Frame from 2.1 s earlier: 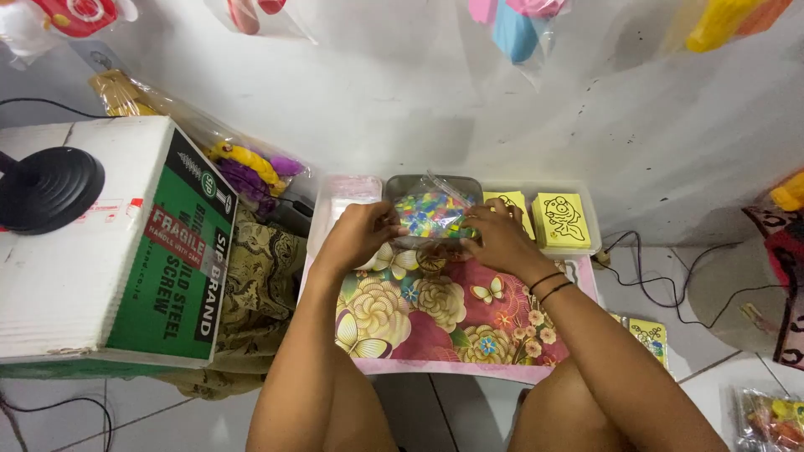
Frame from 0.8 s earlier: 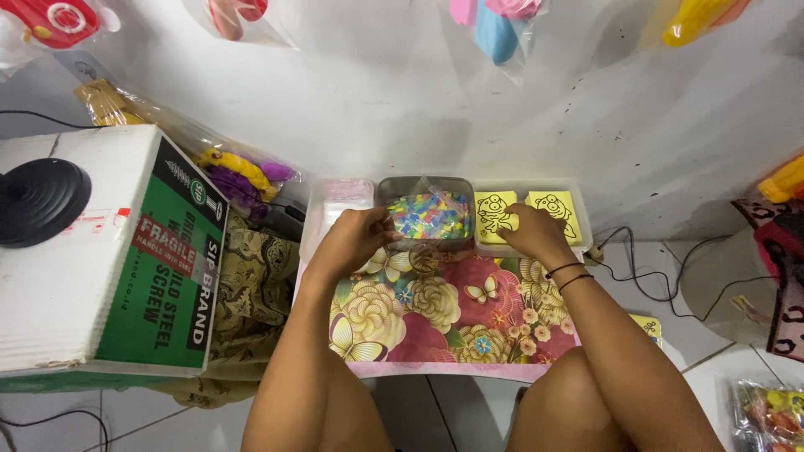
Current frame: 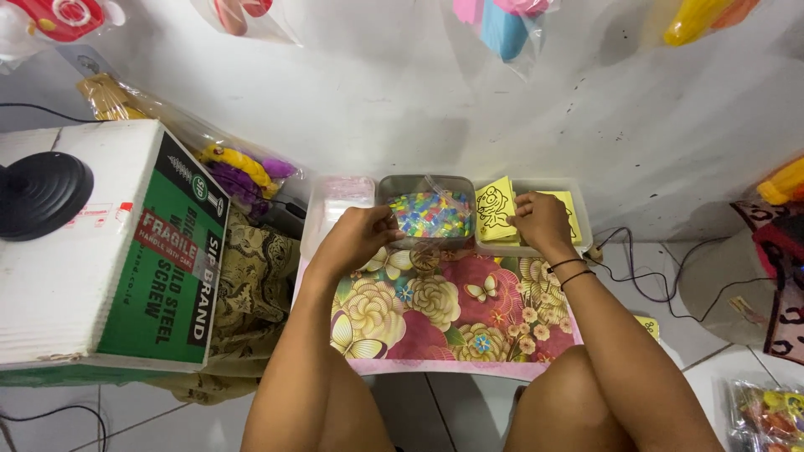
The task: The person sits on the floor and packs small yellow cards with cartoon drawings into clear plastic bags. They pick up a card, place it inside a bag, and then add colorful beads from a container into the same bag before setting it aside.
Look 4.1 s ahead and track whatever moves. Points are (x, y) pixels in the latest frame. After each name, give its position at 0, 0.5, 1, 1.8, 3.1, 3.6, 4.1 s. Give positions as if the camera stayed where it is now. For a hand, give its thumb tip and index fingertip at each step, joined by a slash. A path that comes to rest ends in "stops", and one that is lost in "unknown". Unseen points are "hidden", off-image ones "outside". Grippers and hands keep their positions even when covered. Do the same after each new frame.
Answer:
yellow card with fish drawing: (495, 207) (494, 208) (495, 200) (512, 193) (482, 216) (479, 221) (479, 250)
small clear plastic bag: (430, 216) (429, 216) (431, 218) (427, 224) (422, 235) (422, 238) (421, 262)
left hand: (397, 238)/(391, 233) (395, 240)/(392, 235) (396, 243)/(393, 238) (398, 246)/(392, 242) (402, 249)/(396, 244) (403, 248)/(400, 243) (417, 261)/(415, 258)
right hand: (512, 222)/(517, 207) (515, 222)/(514, 214) (513, 211)/(515, 185) (555, 185)/(531, 177) (506, 220)/(518, 196) (502, 224)/(510, 197) (504, 254)/(497, 248)

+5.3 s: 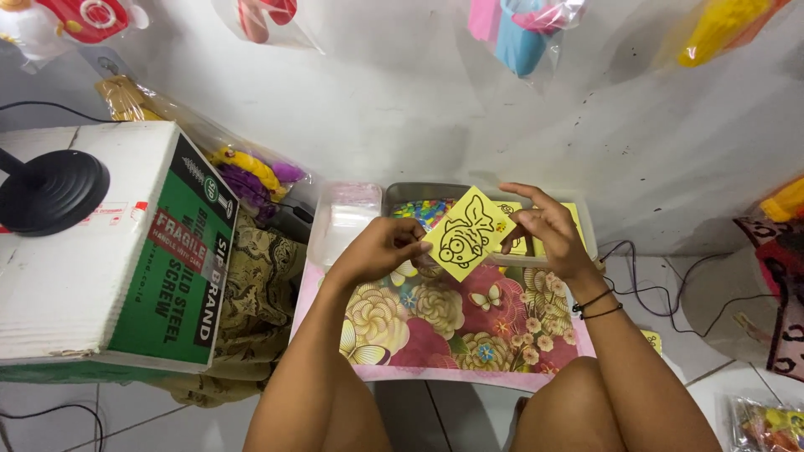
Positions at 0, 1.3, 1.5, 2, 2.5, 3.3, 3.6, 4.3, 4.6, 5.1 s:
yellow card with fish drawing: (469, 232) (458, 253) (454, 256) (456, 268) (453, 274) (441, 286) (443, 284) (414, 225) (405, 219) (411, 222)
small clear plastic bag: (442, 257) (454, 256) (453, 256) (456, 260) (455, 266) (447, 275) (449, 272) (426, 220) stops
left hand: (426, 251)/(422, 251) (436, 241)/(431, 241) (437, 238)/(433, 239) (441, 240)/(436, 240) (444, 241)/(439, 242) (446, 240)/(442, 240) (446, 230)/(447, 236) (402, 237)/(402, 207) (394, 230)/(392, 198) (400, 235)/(402, 203)
right hand: (524, 216)/(504, 181) (494, 247)/(484, 214) (492, 248)/(480, 219) (489, 246)/(473, 227) (489, 249)/(471, 233) (484, 266)/(470, 253) (477, 266)/(469, 252) (490, 208)/(488, 215) (465, 265)/(448, 251) (449, 282)/(447, 277)

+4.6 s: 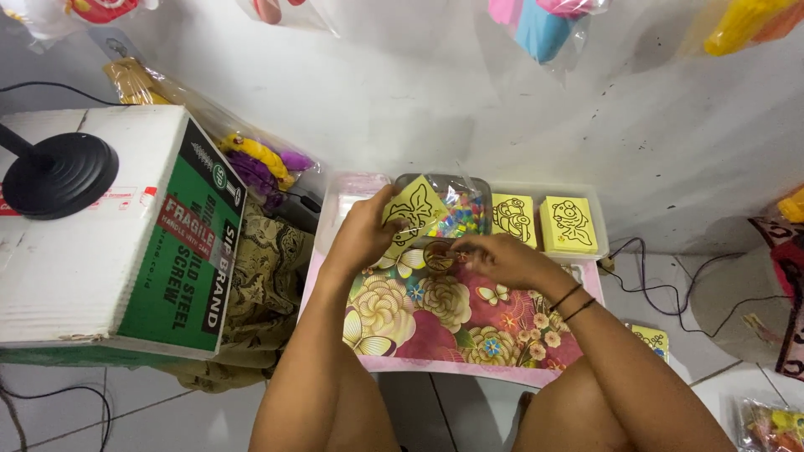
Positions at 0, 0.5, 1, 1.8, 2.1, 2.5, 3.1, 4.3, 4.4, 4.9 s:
yellow card with fish drawing: (413, 215) (420, 217) (423, 222) stops
left hand: (402, 225)/(401, 193) (408, 231)/(411, 199) (410, 233)/(414, 202) stops
right hand: (473, 263)/(456, 248) (455, 280)/(453, 274) (444, 277)/(443, 268) (461, 265)/(453, 263) (485, 248)/(480, 245) (500, 267)/(495, 266) (493, 271)/(491, 271) (490, 279)/(488, 276) (486, 278)/(481, 275) (485, 277)/(481, 274)

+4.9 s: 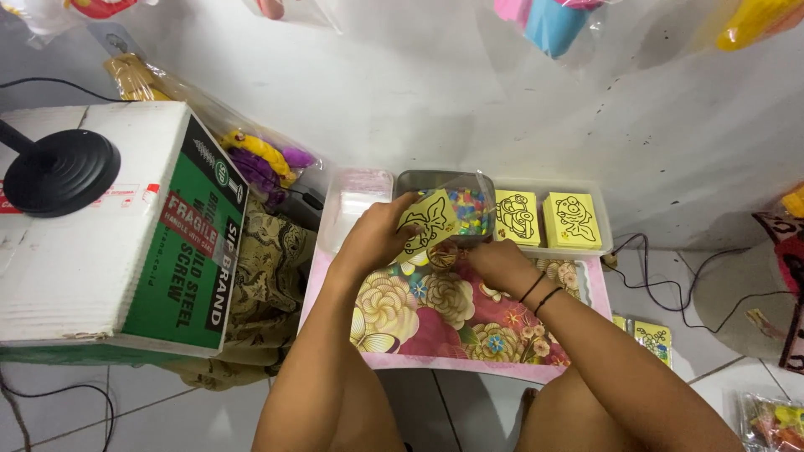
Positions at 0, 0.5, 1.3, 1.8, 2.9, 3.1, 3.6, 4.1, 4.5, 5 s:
yellow card with fish drawing: (426, 222) (426, 223) (427, 223) (429, 223) (440, 240) (440, 241) (439, 241) (445, 245) (454, 253) (463, 259)
small clear plastic bag: (438, 216) (439, 217) (440, 217) (441, 217) (455, 234) (455, 235) (454, 235) (459, 239) (467, 248) (476, 253)
thin wooden stick: hidden hidden hidden (476, 253) (532, 207) (529, 211) (524, 215) (512, 224) hidden hidden
left hand: (415, 231)/(420, 201) (413, 230)/(420, 199) (415, 231)/(420, 203) (416, 237)/(422, 204) (427, 247)/(433, 216) (428, 250)/(434, 220) (428, 247)/(432, 219) (436, 247)/(442, 217) (444, 256)/(447, 227) (466, 263)/(467, 238)
right hand: (487, 272)/(483, 270) (494, 278)/(492, 279) (489, 280)/(489, 280) (491, 266)/(487, 265) (527, 210)/(526, 207) (525, 208)/(525, 206) (517, 217)/(518, 214) (514, 232)/(512, 225) (495, 252)/(493, 239) (491, 259)/(492, 252)

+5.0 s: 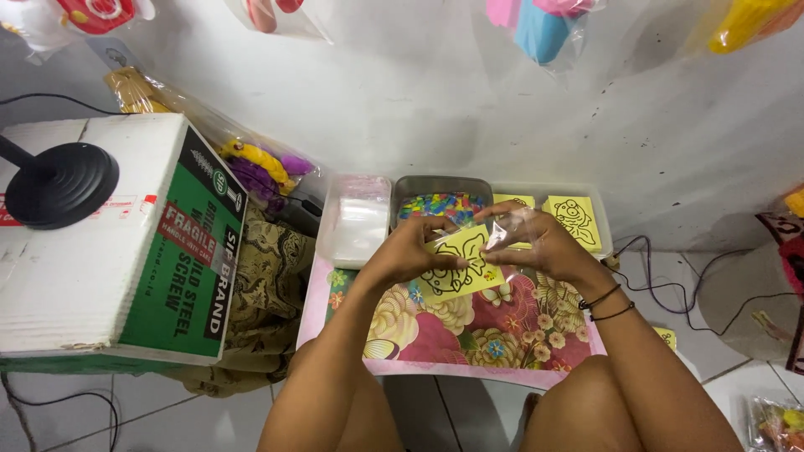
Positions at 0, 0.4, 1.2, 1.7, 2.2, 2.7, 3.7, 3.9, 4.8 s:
yellow card with fish drawing: (457, 264) (457, 258) (459, 245) (460, 243) (412, 205) (400, 202) (429, 244) (432, 255) (454, 277)
small clear plastic bag: (470, 257) (470, 252) (471, 234) (469, 236) (420, 187) (408, 186) (442, 236) (447, 247) (467, 272)
small bunch of colorful beads: hidden hidden hidden hidden hidden (466, 223) (517, 204) (505, 226) (469, 262)
left hand: (460, 267)/(461, 243) (460, 260)/(457, 240) (462, 245)/(455, 227) (462, 244)/(456, 226) (419, 216)/(402, 191) (405, 208)/(390, 187) (427, 249)/(423, 227) (429, 259)/(427, 234) (457, 270)/(461, 256)
right hand: (485, 263)/(486, 256) (493, 253)/(491, 244) (555, 191)/(502, 215) (516, 222)/(493, 245) (505, 216)/(495, 188) (471, 256)/(463, 228) (514, 211)/(512, 189) (504, 231)/(498, 202) (484, 267)/(482, 261)

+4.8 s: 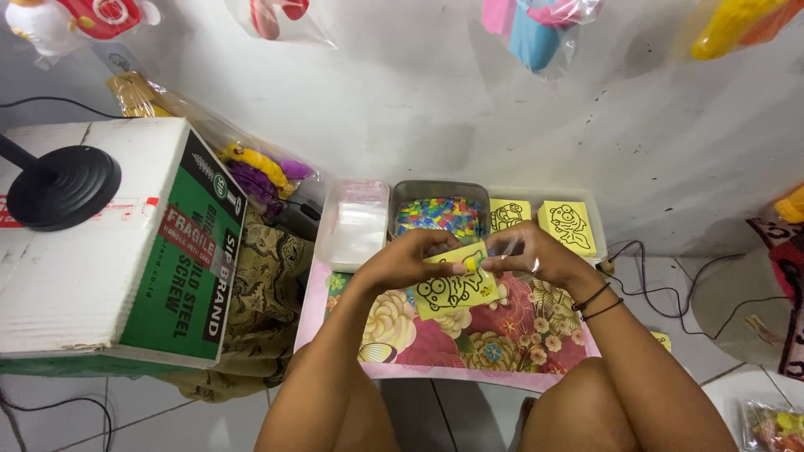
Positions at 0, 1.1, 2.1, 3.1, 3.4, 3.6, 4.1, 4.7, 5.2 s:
yellow card with fish drawing: (455, 279) (461, 275) (457, 231) (457, 234) (458, 235) (459, 235) (459, 247) (466, 246) (465, 243)
small clear plastic bag: (467, 274) (471, 271) (458, 214) (460, 220) (461, 221) (462, 223) (459, 240) stops
small bunch of colorful beads: (470, 264) (463, 264) (444, 234) (444, 237) (445, 237) (445, 239) (450, 257) (457, 255) (455, 248)
left hand: (458, 272)/(462, 258) (452, 271)/(459, 249) (447, 245)/(431, 224) (467, 263)/(445, 203) (470, 263)/(446, 204) (472, 264)/(448, 202) (437, 219)/(439, 215) (427, 217)/(415, 186) (433, 216)/(438, 210)
right hand: (484, 269)/(483, 263) (477, 266)/(489, 272) (500, 229)/(484, 223) (483, 241)/(485, 240) (480, 242)/(484, 242) (480, 244)/(481, 242) (481, 246)/(488, 247) (493, 236)/(492, 191) (490, 233)/(484, 218)

